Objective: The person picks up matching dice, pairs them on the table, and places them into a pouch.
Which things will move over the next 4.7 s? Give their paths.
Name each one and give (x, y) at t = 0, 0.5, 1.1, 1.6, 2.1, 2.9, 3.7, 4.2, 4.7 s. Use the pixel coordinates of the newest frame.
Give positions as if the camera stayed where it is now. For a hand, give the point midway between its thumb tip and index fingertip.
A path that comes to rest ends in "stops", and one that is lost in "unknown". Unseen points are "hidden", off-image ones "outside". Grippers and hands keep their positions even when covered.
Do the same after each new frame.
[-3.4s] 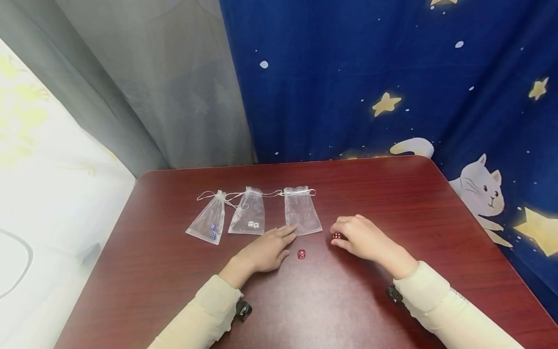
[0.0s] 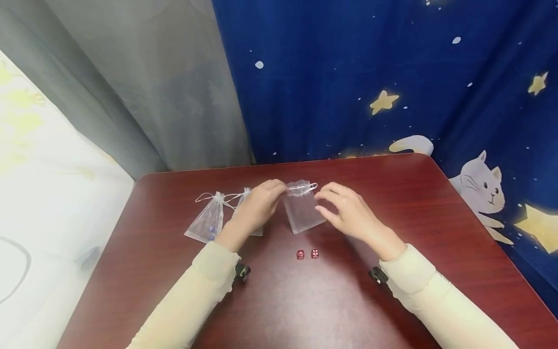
red die: (301, 255) (301, 255) (301, 255) (301, 255) (301, 255) (299, 252) (302, 236) (302, 211) (289, 199)
sheer white drawstring pouch: (303, 207) (295, 209) (289, 213) (280, 213) (280, 213) (283, 214) (283, 216) stops
left hand: (281, 193) (279, 194) (265, 201) (258, 201) (259, 202) (262, 203) (262, 206) (265, 207) (270, 208)
right hand: (310, 204) (305, 198) (295, 200) (301, 221) (294, 243) (293, 256) (295, 240) (293, 213) (280, 202)

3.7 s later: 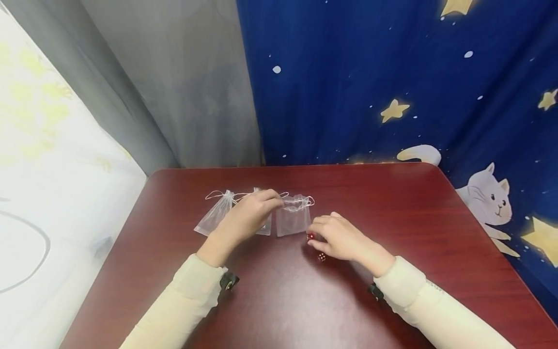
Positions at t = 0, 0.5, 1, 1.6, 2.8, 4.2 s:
red die: (310, 237) (312, 211) (300, 200) (283, 237) (295, 232) (296, 231)
right hand: (303, 240) (303, 214) (292, 202) (292, 203) (317, 217) (314, 262)

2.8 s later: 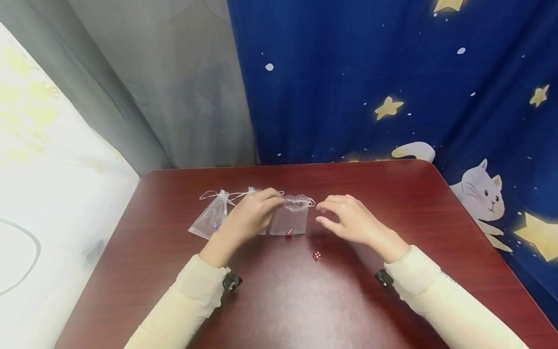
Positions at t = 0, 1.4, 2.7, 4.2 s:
red die: (317, 256) (317, 256) (313, 199) hidden
right hand: (312, 216) (310, 261) (306, 205) unknown

